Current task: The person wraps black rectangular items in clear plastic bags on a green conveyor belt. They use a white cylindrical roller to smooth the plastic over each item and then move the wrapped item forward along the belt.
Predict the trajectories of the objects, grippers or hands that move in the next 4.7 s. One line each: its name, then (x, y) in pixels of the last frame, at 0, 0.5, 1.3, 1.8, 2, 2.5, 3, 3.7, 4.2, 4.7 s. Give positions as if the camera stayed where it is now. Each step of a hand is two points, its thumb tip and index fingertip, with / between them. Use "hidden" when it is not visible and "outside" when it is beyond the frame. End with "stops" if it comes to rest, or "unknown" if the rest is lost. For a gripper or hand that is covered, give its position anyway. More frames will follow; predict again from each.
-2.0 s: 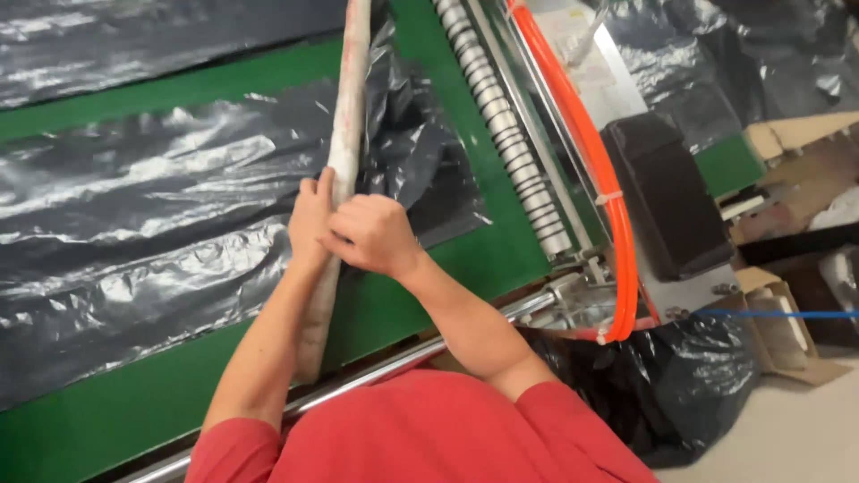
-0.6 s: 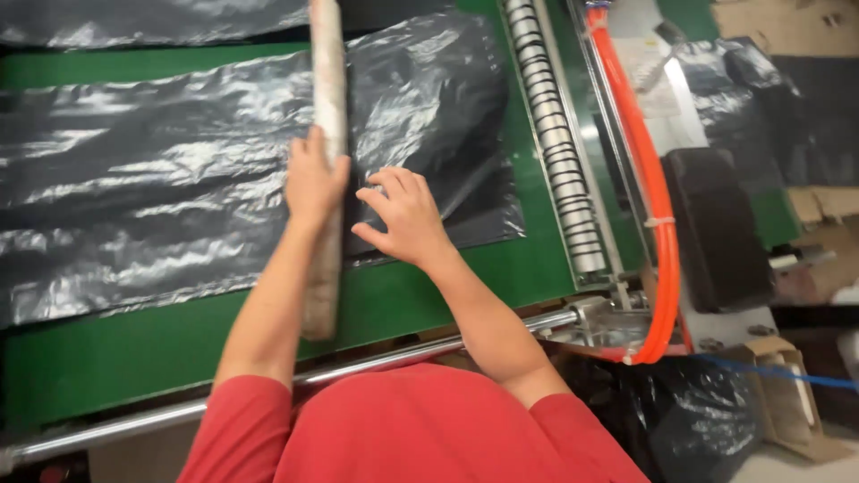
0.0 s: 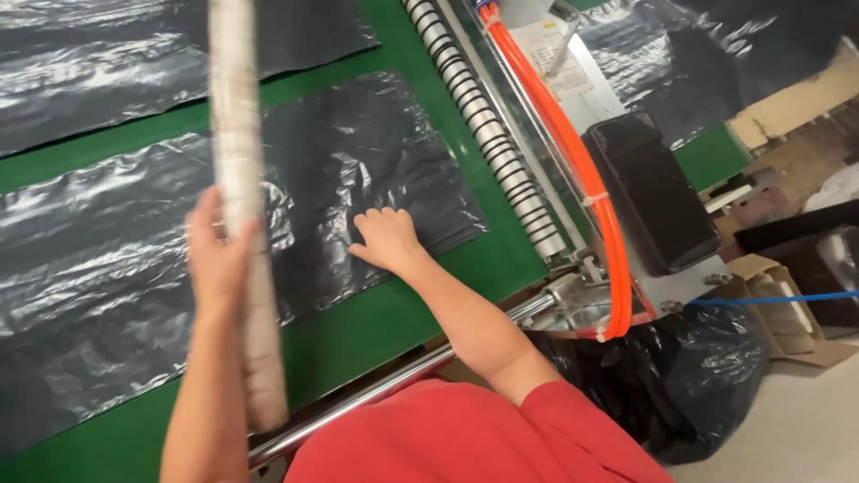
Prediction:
white cylindrical roller: (239, 181) outside (342, 176) outside (38, 260) (121, 229) (353, 173) outside (78, 242) (326, 165)
left hand: (253, 222)/(216, 190) outside (349, 217)/(327, 191) (18, 270)/outside unknown
right hand: (353, 247)/(362, 225) (285, 292)/(275, 260) (376, 238)/(392, 214) (343, 248)/(340, 211) (286, 294)/(273, 246) (288, 344)/(268, 290) (387, 178)/(409, 150) (310, 259)/(303, 217) (325, 263)/(331, 236) (372, 207)/(387, 177)

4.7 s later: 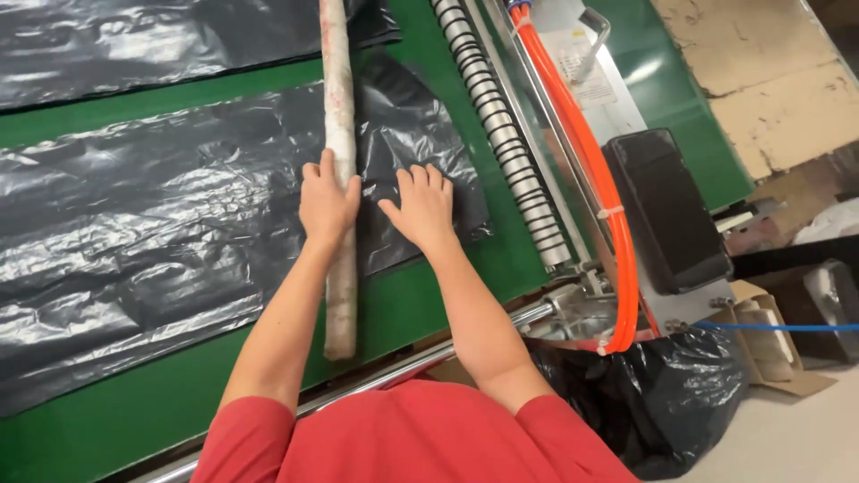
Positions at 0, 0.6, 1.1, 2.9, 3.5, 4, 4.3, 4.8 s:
white cylindrical roller: (341, 154) outside (49, 227) (59, 220) (326, 157) (304, 158) (290, 159) (267, 160)
left hand: (357, 181)/(329, 152) outside (95, 242)/(15, 219) (93, 233)/(25, 221) (337, 186)/(309, 160) unknown
right hand: (384, 201)/(401, 173) (314, 249)/(305, 201) (295, 317)/(273, 251) (281, 333)/(269, 284) (356, 199)/(369, 156) (308, 254)/(312, 199) (294, 278)/(287, 249) (303, 266)/(304, 234)

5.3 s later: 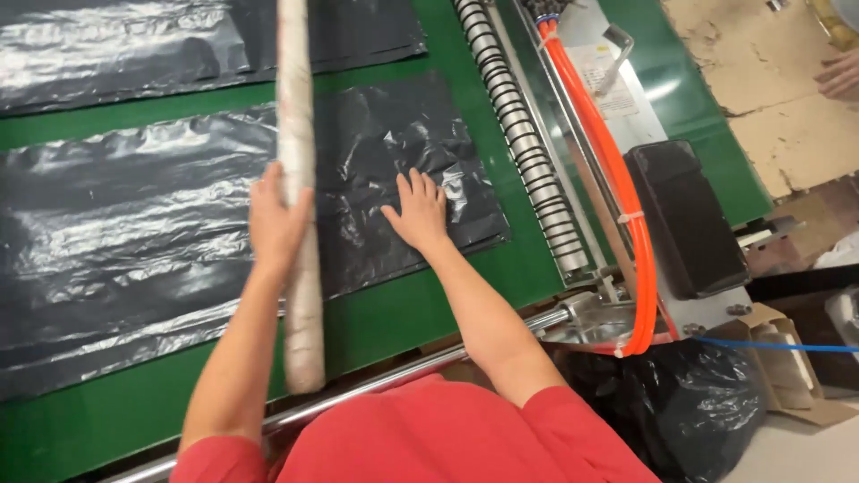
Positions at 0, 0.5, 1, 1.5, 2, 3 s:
white cylindrical roller: (297, 168) outside (199, 174) (335, 177) (3, 279) (164, 184)
left hand: (306, 192)/(277, 165) outside (221, 204)/(178, 184) (340, 210)/(318, 181) outside (184, 226)/(146, 195)
right hand: (385, 208)/(401, 177) (302, 310)/(291, 288) (316, 291)/(316, 258) (373, 257)/(370, 227) (385, 257)/(385, 261) (360, 222)/(360, 188)

